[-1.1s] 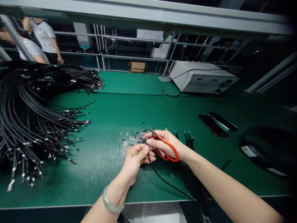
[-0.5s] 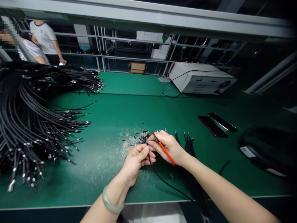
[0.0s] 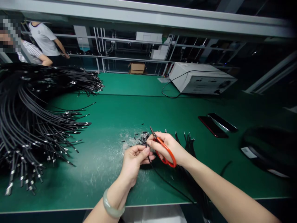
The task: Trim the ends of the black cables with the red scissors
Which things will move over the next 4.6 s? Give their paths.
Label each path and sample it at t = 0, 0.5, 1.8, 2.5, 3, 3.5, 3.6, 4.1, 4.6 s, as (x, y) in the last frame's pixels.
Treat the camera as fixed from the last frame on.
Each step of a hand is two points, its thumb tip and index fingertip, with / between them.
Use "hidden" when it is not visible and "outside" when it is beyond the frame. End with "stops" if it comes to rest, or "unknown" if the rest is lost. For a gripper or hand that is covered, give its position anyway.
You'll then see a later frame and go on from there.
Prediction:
red-handled scissors: (164, 148) (162, 155) (166, 148) (166, 149) (167, 147) (163, 155) (160, 155) (160, 153) (182, 139)
right hand: (148, 142)/(149, 145) (155, 145)/(157, 145) (151, 140)/(152, 143) (149, 145)/(149, 145) (151, 143)/(152, 145) (156, 144)/(155, 144) (155, 145)/(155, 144) (155, 142)/(156, 144) (176, 132)/(178, 125)

